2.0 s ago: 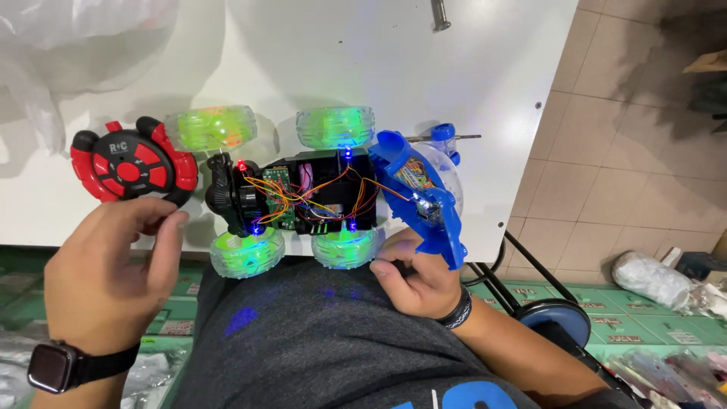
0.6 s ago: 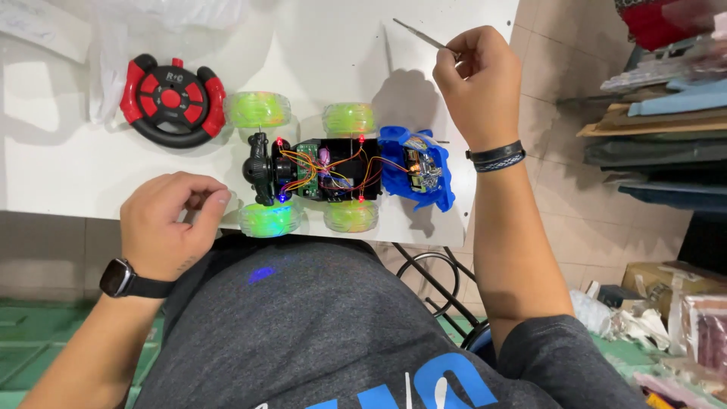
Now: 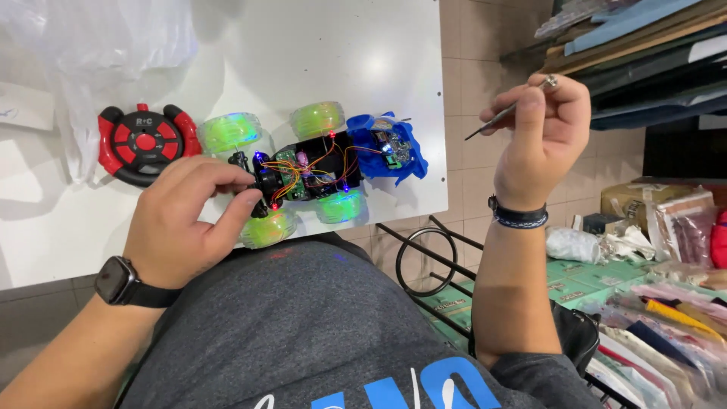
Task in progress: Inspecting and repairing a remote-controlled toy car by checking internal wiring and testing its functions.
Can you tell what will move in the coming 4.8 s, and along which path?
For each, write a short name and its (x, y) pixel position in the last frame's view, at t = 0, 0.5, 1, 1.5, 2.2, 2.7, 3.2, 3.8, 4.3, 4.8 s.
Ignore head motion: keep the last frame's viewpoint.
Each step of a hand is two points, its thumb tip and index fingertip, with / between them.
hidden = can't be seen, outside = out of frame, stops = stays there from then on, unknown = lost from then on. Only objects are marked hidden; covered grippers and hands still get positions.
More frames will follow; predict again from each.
silver precision screwdriver: (508, 110) (451, 183) (348, 163) (342, 159) (338, 161) (329, 164) hidden hidden hidden hidden
left hand: (253, 192)/(245, 186) (284, 208)/(267, 158) (310, 207)/(299, 142) (310, 203)/(308, 139) (311, 201)/(303, 137) stops
right hand: (538, 92)/(539, 92) (480, 178)/(485, 171) (339, 161)/(349, 159) (332, 160)/(343, 157) (329, 162)/(331, 154) (336, 163)/(320, 150) (325, 167)/(320, 159) (333, 160)/(314, 151) (326, 165)/(315, 155) (323, 167)/(318, 150)

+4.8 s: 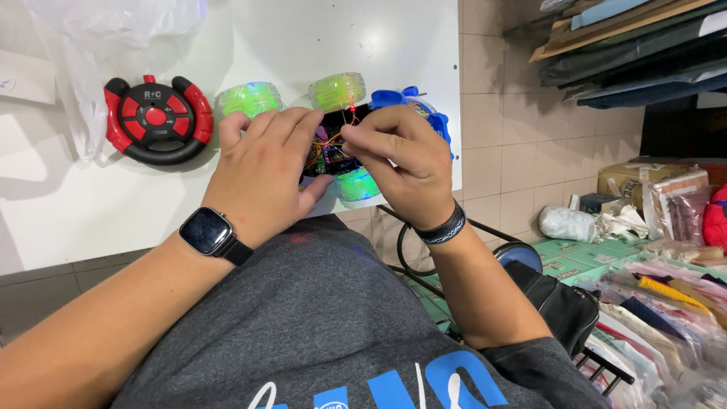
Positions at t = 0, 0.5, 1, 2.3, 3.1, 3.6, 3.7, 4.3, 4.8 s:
blue toy car body shell: (417, 116) (417, 116) (417, 116) (417, 116) (404, 137) (402, 145) (403, 148) (407, 152) (405, 141)
left hand: (327, 179)/(319, 113) (331, 177)/(320, 113) (328, 179)/(320, 114) (346, 156)/(347, 139) (343, 151)/(348, 152) (345, 152)/(348, 157) (345, 152)/(347, 156) (349, 153)/(348, 155) (352, 150)/(349, 156)
right hand: (347, 145)/(345, 127) (362, 142)/(342, 137) (367, 133)/(357, 126) (355, 154)/(362, 121) (445, 108)/(419, 115) (426, 120)/(395, 122) (424, 126)/(393, 132) (431, 131)/(399, 140) (440, 118)/(385, 127)

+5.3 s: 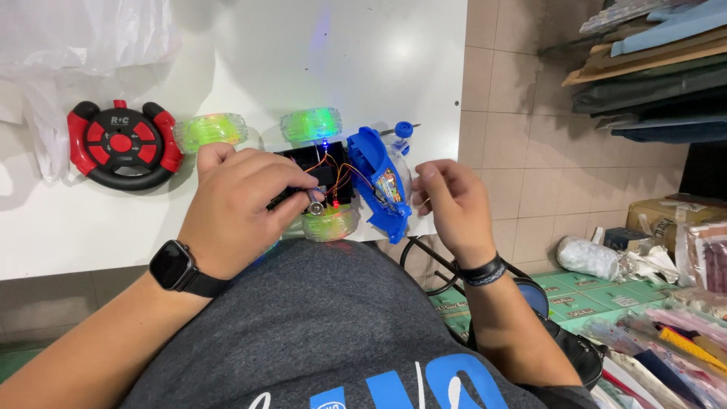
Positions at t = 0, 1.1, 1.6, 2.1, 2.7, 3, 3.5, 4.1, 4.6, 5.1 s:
silver precision screwdriver: (315, 204) hidden hidden hidden hidden (313, 179) (317, 169) (318, 152) (338, 124) (406, 113)
black toy car chassis with light-up wheels: (285, 180) (279, 192) (278, 192) (276, 194) (280, 194) (282, 188) (282, 188) (283, 185) (283, 183) (289, 182)
left hand: (310, 191)/(314, 192) (298, 189)/(303, 182) (300, 186)/(300, 184) (302, 186)/(297, 190) (281, 179)/(294, 179) (281, 186)/(283, 173) (304, 220)/(297, 184) (303, 213)/(285, 193) (299, 187)/(278, 196) (312, 176)/(309, 180)
right hand: (426, 167)/(415, 183) (306, 183)/(297, 188) (299, 192)/(298, 194) (297, 201)/(288, 204) (303, 195)/(295, 200) (309, 190)/(288, 179) (312, 180)/(286, 164) (322, 152)/(290, 134) (346, 113)/(318, 74) (430, 43)/(408, 34)

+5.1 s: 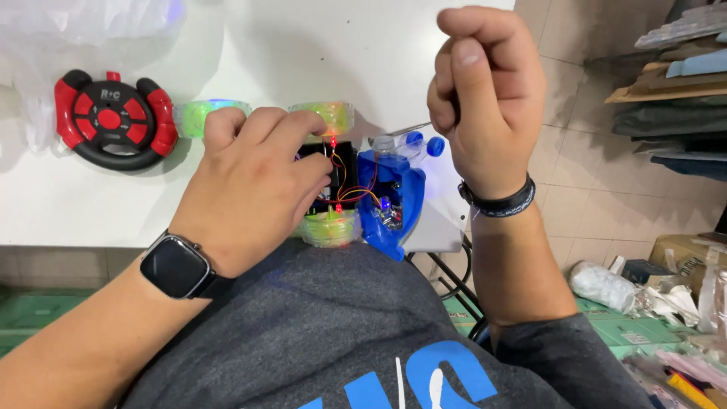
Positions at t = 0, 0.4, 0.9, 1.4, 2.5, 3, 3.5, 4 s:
silver precision screwdriver: (429, 122) (478, 119) (456, 155) (441, 179) hidden hidden hidden hidden
left hand: (316, 174)/(312, 179) (334, 183)/(307, 183) (331, 189)/(313, 171) (329, 186)/(308, 169) (295, 207)/(284, 158) (300, 210)/(279, 149) (303, 208)/(281, 136) (305, 203)/(279, 140)
right hand: (468, 44)/(444, 30) (460, 111)/(451, 93) (436, 166)/(437, 149) (429, 168)/(434, 148) (370, 173)/(369, 163) (323, 179)/(336, 169) (337, 152)/(349, 181) (338, 172)/(350, 172)

